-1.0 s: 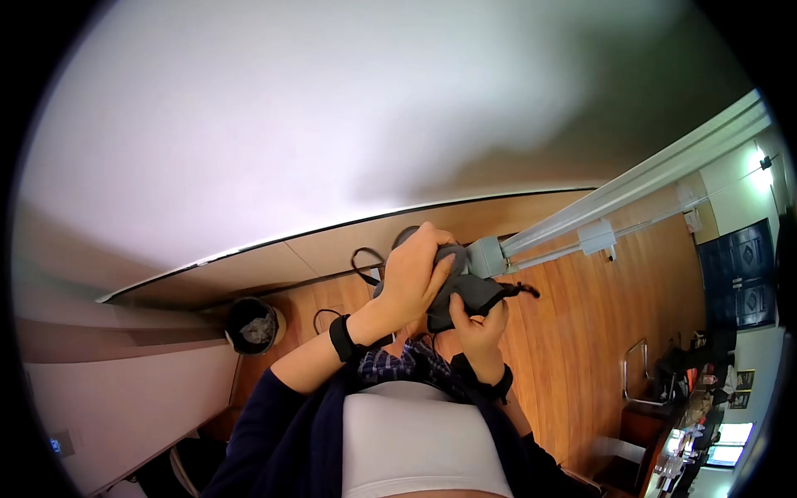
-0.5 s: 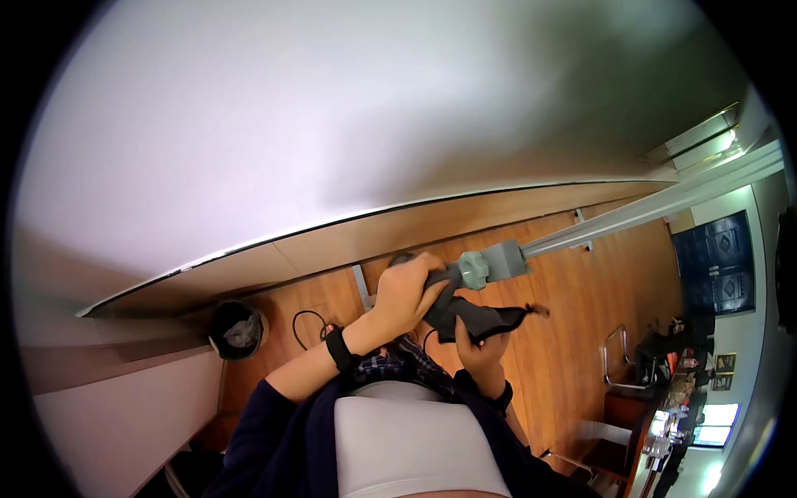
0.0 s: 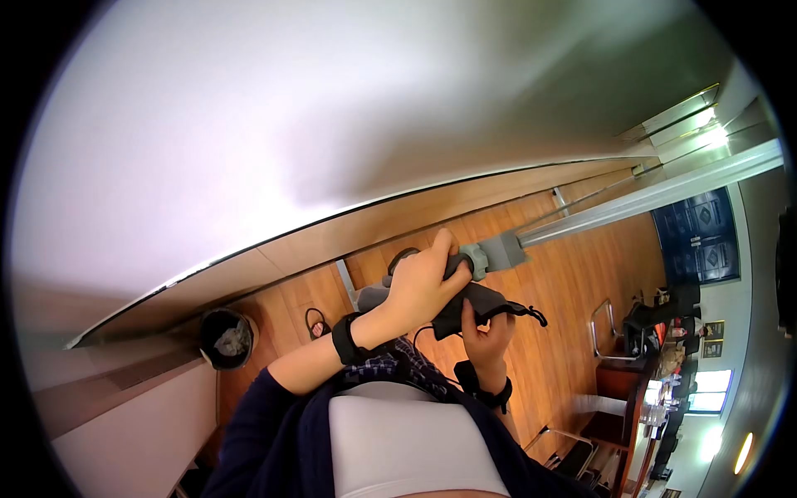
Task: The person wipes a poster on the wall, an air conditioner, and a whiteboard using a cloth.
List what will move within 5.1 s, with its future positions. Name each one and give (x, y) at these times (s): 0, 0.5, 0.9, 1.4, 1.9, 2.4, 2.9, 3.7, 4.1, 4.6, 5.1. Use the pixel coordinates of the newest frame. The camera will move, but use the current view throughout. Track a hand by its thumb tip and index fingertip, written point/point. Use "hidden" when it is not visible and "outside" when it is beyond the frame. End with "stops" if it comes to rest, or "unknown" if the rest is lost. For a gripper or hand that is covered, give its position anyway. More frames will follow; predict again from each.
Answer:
gray cloth with black trim: (463, 303) (499, 290) (500, 280) (558, 275) (542, 249) (552, 246) (581, 215) (665, 168) (678, 158) (637, 186) (687, 185)
left hand: (467, 266)/(446, 257) (489, 328)/(477, 321) (511, 314)/(501, 313) (548, 306)/(538, 307) (526, 305)/(517, 300) (517, 318)/(509, 303) (444, 354)/(437, 355) (472, 322)/(460, 302) (615, 227)/(612, 208) (580, 259)/(584, 240) (615, 253)/(622, 241)
right hand: (462, 303)/(472, 296) (511, 281)/(531, 268) (501, 284)/(502, 274) (574, 286)/(569, 269) (521, 269)/(524, 252) (531, 258)/(536, 252) (566, 227)/(580, 199) (656, 173)/(653, 161) (700, 185)/(712, 169) (669, 219)/(674, 204) (711, 177)/(714, 156)

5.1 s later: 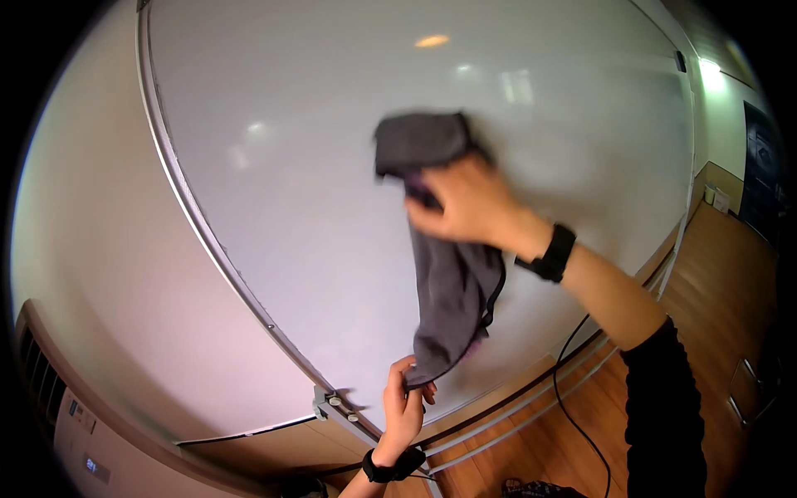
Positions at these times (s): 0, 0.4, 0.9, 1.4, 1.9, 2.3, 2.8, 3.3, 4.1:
gray cloth with black trim: (446, 249) (440, 224) (427, 227) (423, 245) (413, 283) (327, 245) (365, 379) (427, 335) (584, 294)
left hand: (414, 377)/(419, 362) (368, 319)/(352, 292) (410, 308)/(376, 264) (405, 327)/(380, 288) (379, 330)/(356, 290) (326, 329)/(283, 291) (408, 413)/(404, 397) (434, 385)/(431, 362) (565, 313)/(574, 300)
right hand: (421, 218)/(426, 187) (421, 141)/(417, 118) (421, 169)/(421, 152) (415, 200)/(405, 175) (437, 259)/(425, 238) (301, 165)/(307, 127) (373, 388)/(364, 375) (434, 328)/(422, 303) (584, 279)/(588, 272)

